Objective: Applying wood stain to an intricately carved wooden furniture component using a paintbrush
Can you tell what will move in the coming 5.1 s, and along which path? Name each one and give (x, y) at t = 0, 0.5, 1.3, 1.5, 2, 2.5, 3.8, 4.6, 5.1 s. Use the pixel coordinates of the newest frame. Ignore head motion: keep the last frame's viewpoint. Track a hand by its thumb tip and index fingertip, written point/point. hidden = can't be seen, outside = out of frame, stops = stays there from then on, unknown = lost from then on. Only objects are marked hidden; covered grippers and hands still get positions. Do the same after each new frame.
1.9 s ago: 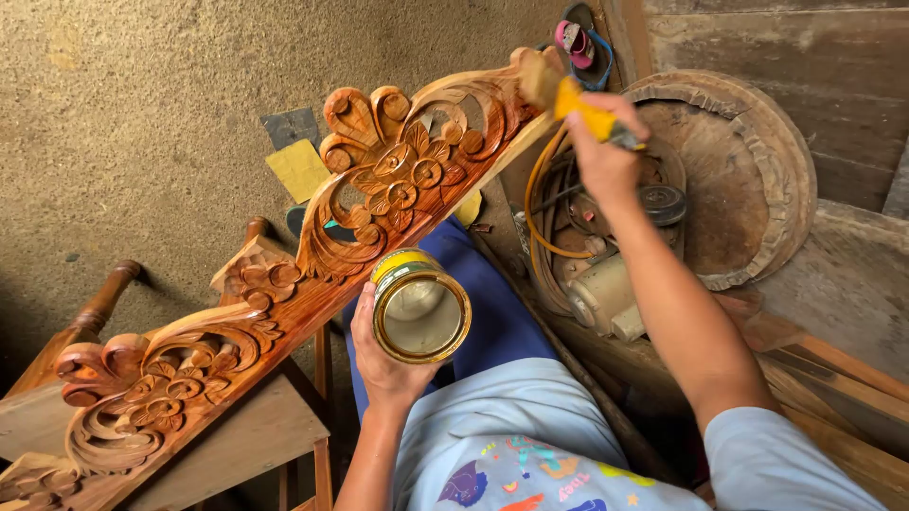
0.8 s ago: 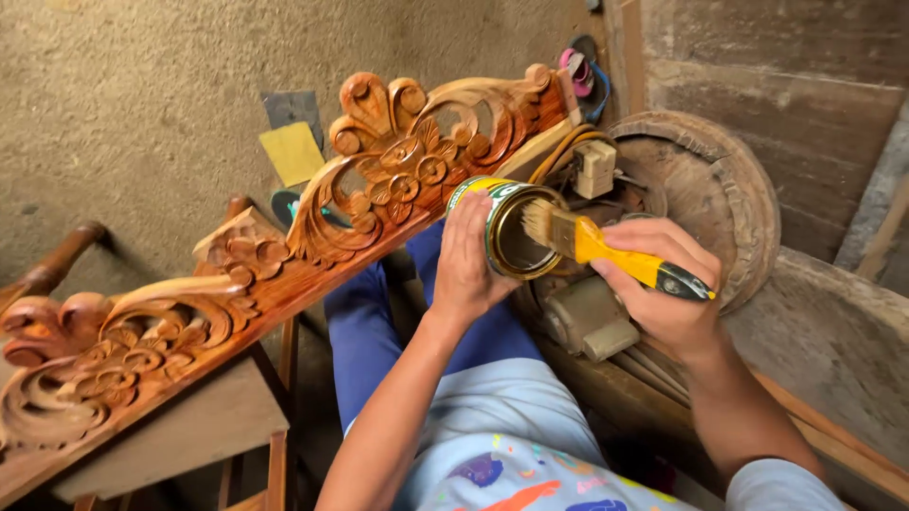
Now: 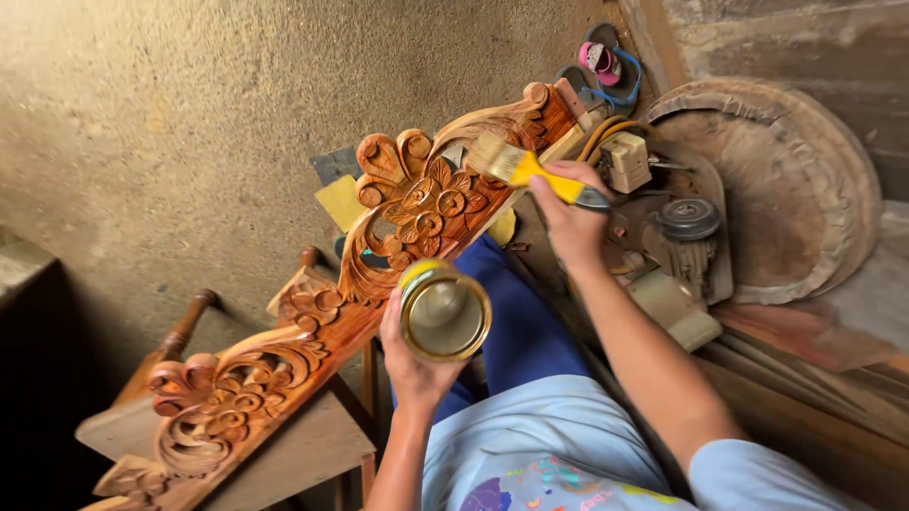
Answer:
yellow-handled paintbrush: (533, 170) (470, 184) (535, 128) (515, 123) (523, 121) (537, 127) (530, 100) (546, 108) (561, 85)
open can of wood stain: (443, 311) (402, 345) (403, 345) (403, 345) (394, 346) (398, 339) (408, 310) (397, 325) (400, 328)
left hand: (473, 346)/(393, 304) (439, 367)/(350, 345) (444, 377)/(349, 346) (445, 375)/(349, 345) (435, 372)/(339, 350) (442, 364)/(342, 342) (455, 339)/(353, 314) (446, 350)/(343, 328) (447, 356)/(347, 334)
right hand: (537, 176)/(547, 169) (457, 189)/(475, 188) (526, 113)/(545, 124) (496, 109)/(514, 119) (515, 116)/(529, 112) (542, 137)/(535, 123) (529, 107)/(523, 93) (549, 117)/(540, 101) (544, 72)/(577, 74)

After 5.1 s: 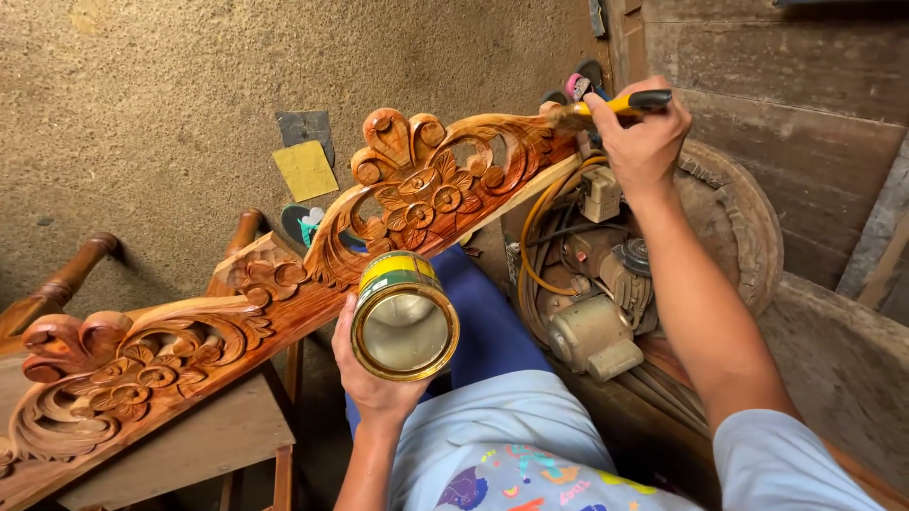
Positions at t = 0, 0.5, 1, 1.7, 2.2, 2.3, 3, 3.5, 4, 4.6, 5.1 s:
yellow-handled paintbrush: (602, 108) (596, 103) (562, 123) (537, 164) (524, 152) (520, 162) (560, 175) (580, 168) (583, 171) (655, 203) (639, 196)
open can of wood stain: (403, 319) (401, 322) (403, 319) (396, 337) (391, 343) (392, 341) (420, 330) (441, 319) (459, 318) (480, 351) (519, 376)
left hand: (446, 355)/(345, 317) (443, 354)/(342, 318) (446, 353)/(346, 318) (439, 356)/(340, 328) (434, 366)/(337, 337) (434, 367)/(336, 337) (461, 354)/(367, 321) (477, 346)/(387, 308) (493, 346)/(407, 307) (517, 382)/(429, 348) (555, 411)/(474, 382)
right hand: (590, 91)/(620, 102) (595, 88)/(619, 100) (547, 118)/(571, 125) (522, 151)/(549, 164) (501, 154)/(532, 152) (506, 162)/(537, 161) (551, 172)/(569, 180) (570, 164)/(587, 167) (577, 171)/(591, 168) (655, 197)/(667, 204) (640, 187)/(640, 193)

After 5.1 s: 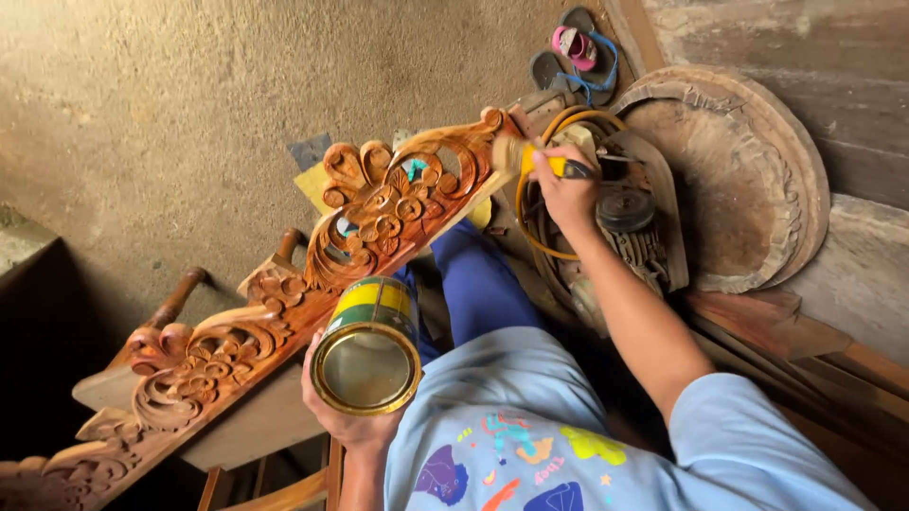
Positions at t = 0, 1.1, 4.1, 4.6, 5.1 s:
yellow-handled paintbrush: (540, 162) (469, 324) hidden hidden (298, 505)
open can of wood stain: (366, 352) outside hidden hidden (310, 494)
long carved wooden panel: (213, 369) (213, 369) (343, 281) (390, 274) (407, 267)
left hand: (416, 378)/(309, 360) outside unknown
right hand: (536, 154)/(541, 158) (457, 319)/(463, 317) (481, 238)/(484, 218) (544, 246)/(552, 226) (528, 302)/(527, 260)

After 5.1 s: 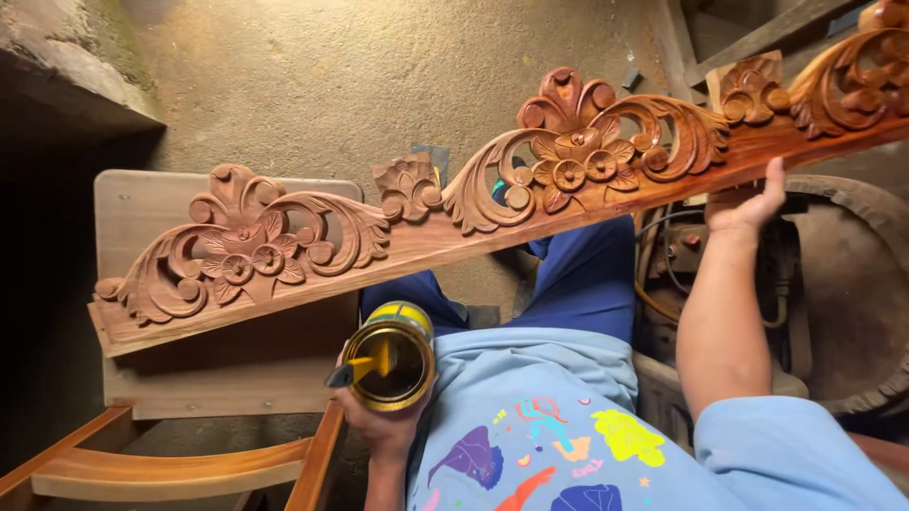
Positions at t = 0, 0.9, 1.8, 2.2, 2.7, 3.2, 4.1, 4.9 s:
yellow-handled paintbrush: (361, 368) (510, 369) (490, 336) (425, 353) (423, 295) (431, 230) (452, 213) (586, 144)
open can of wood stain: (389, 355) (497, 334) (440, 336) (425, 312) (388, 321) (282, 367) (294, 356) (294, 356)
long carved wooden panel: (582, 163) (580, 160) (580, 160) (580, 160) (580, 160) (580, 160) (580, 160) (603, 126)
left hand: (406, 486)/(306, 462) (523, 374)/(470, 326) (457, 374)/(388, 326) (439, 348)/(372, 300) (404, 352)/(330, 311) (317, 368)/(228, 399) (334, 284)/(314, 269) (264, 261)/(286, 244)
right hand: (775, 158)/(757, 138) (518, 372)/(497, 364) (485, 328)/(497, 323) (447, 382)/(453, 386) (425, 303)/(424, 285) (457, 214)/(452, 214) (462, 198)/(463, 199) (605, 135)/(605, 132)

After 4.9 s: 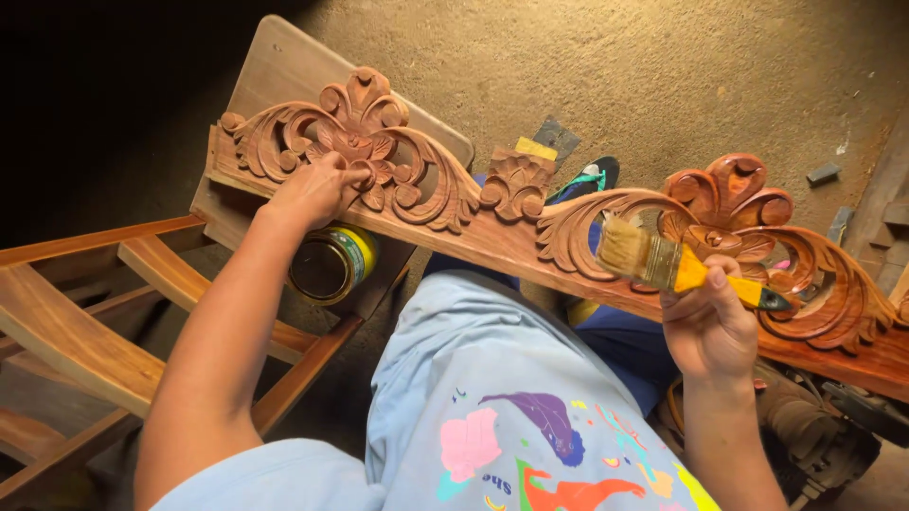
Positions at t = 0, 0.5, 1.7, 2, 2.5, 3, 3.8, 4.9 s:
yellow-handled paintbrush: (687, 268) (596, 252) (489, 239) (427, 209) (404, 201) (394, 171) (394, 185) (371, 100)
long carved wooden panel: (727, 241) (716, 252) (687, 259) stops
left hand: (343, 183)/(370, 176) (366, 170)/(362, 167) (246, 206)/(271, 179) (195, 242)/(216, 202) (210, 235)/(221, 231) (222, 238)/(231, 229) (214, 229)/(223, 226) (223, 238)/(221, 193)
right hand: (712, 275)/(715, 270) (621, 245)/(618, 241) (487, 238)/(500, 226) (415, 211)/(422, 206) (396, 198)/(405, 194) (385, 172)/(393, 171) (386, 188)/(398, 181) (361, 114)/(366, 100)

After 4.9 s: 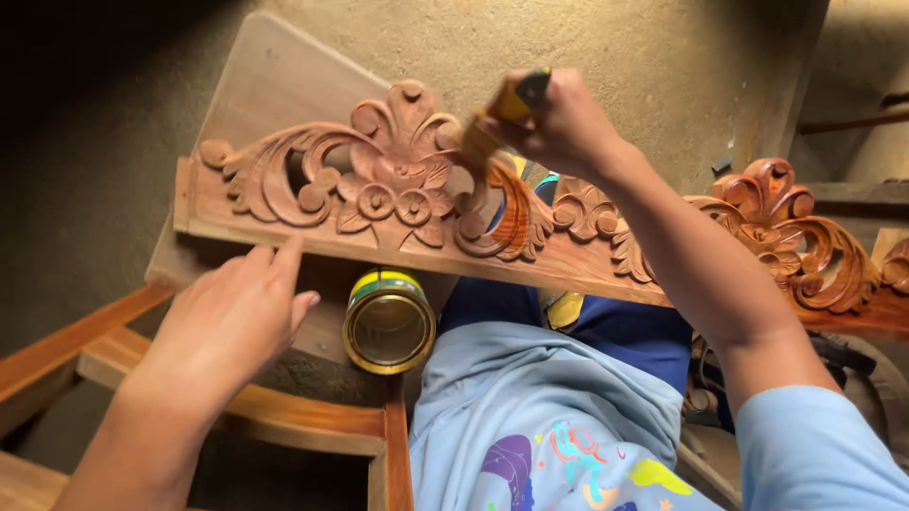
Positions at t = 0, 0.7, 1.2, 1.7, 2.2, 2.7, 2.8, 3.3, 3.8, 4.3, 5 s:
yellow-handled paintbrush: (504, 111) (598, 152) (623, 188) (581, 162) (651, 202) (627, 204) (661, 216) (585, 253) (578, 205) (549, 234) (494, 246)
left hand: (310, 305)/(295, 243) (298, 300)/(277, 239) (297, 297)/(274, 233) (299, 297)/(277, 257) (299, 300)/(276, 255) (300, 300)/(275, 263) (300, 299)/(272, 264) (305, 305)/(271, 269) (311, 310)/(284, 275) (311, 310)/(282, 281) (300, 300)/(272, 281)
right hand: (486, 128)/(498, 111) (578, 160)/(590, 147) (601, 199)/(621, 195) (572, 177)/(589, 176) (632, 204)/(643, 201) (612, 215)/(619, 208) (638, 220)/(642, 213) (570, 262)/(588, 254) (552, 210)/(572, 196) (528, 244)/(552, 229) (490, 255)/(494, 244)

